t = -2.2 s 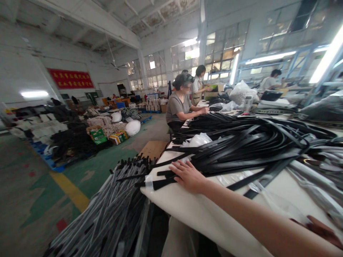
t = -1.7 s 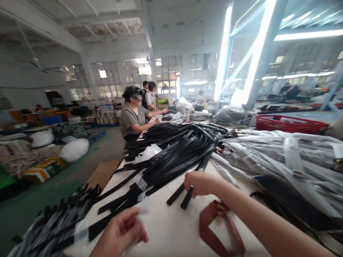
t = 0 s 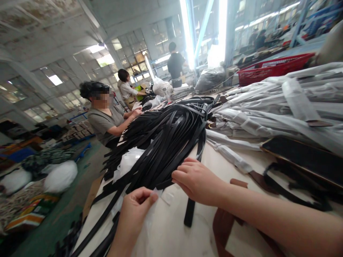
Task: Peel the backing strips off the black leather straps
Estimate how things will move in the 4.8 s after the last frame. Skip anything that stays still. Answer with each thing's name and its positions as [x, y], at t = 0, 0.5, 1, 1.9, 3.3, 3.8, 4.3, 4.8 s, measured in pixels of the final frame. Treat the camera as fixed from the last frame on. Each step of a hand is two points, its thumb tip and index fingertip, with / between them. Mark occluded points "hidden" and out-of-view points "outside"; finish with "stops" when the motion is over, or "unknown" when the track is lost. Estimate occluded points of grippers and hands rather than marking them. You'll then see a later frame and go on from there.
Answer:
black leather strap: [173, 183] [171, 198] [170, 203] [174, 209] [178, 214] [177, 212] [166, 236] [160, 227]
long translucent plastic strip: [153, 207] [162, 216] [163, 221] [164, 233] [170, 251] [170, 232] [156, 254] [141, 250]
left hand: [160, 194]/[155, 202] [167, 200]/[169, 209] unknown
right hand: [176, 180]/[179, 186] [181, 196]/[181, 199] [177, 194]/[180, 189] [181, 198]/[187, 202] [181, 200]/[185, 203] [180, 198]/[184, 202] [173, 226]/[179, 228] [175, 217]/[170, 217]

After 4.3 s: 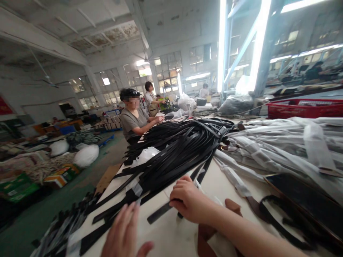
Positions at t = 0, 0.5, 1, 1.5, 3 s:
long translucent plastic strip: [154, 216] [144, 214] [109, 248] outside hidden
left hand: [150, 239]/[143, 210] [140, 211]/[141, 214] [147, 212]/[148, 219] [149, 213]/[154, 216] [165, 214]/[161, 208]
right hand: [170, 205]/[173, 209] [173, 201]/[169, 200] [175, 200]/[180, 208] [173, 201]/[180, 207] [171, 203]/[173, 209]

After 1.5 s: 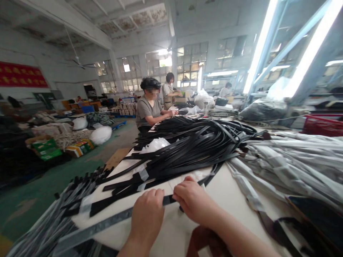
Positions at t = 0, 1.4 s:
left hand: [154, 196]/[158, 200] [168, 201]/[165, 195]
right hand: [179, 192]/[185, 200] [177, 193]/[177, 199]

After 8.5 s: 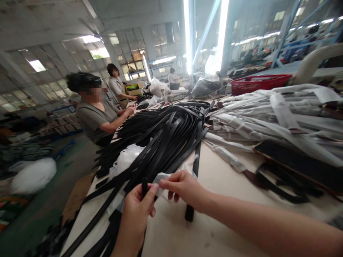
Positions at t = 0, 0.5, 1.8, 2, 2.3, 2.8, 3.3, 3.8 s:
black leather strap: [144, 207] [137, 250] [139, 242] [134, 246] [131, 250] [130, 252] [130, 252] [150, 240]
short whitish plastic strip: [162, 181] [165, 205] [166, 194] [165, 194] [165, 194] [165, 198] [166, 207] [174, 222]
left hand: [160, 184]/[156, 191] [162, 194]/[156, 210] [140, 182]/[157, 200] [159, 194]/[158, 206] [157, 198]/[155, 209] [155, 196]/[155, 208] [166, 207]/[164, 218] [158, 245]/outside
right hand: [158, 180]/[163, 193] [165, 221]/[169, 211] [163, 189]/[175, 197] [163, 186]/[176, 194] [163, 188]/[176, 193] [162, 193]/[176, 197] [165, 200]/[176, 205] [175, 216]/[177, 220]

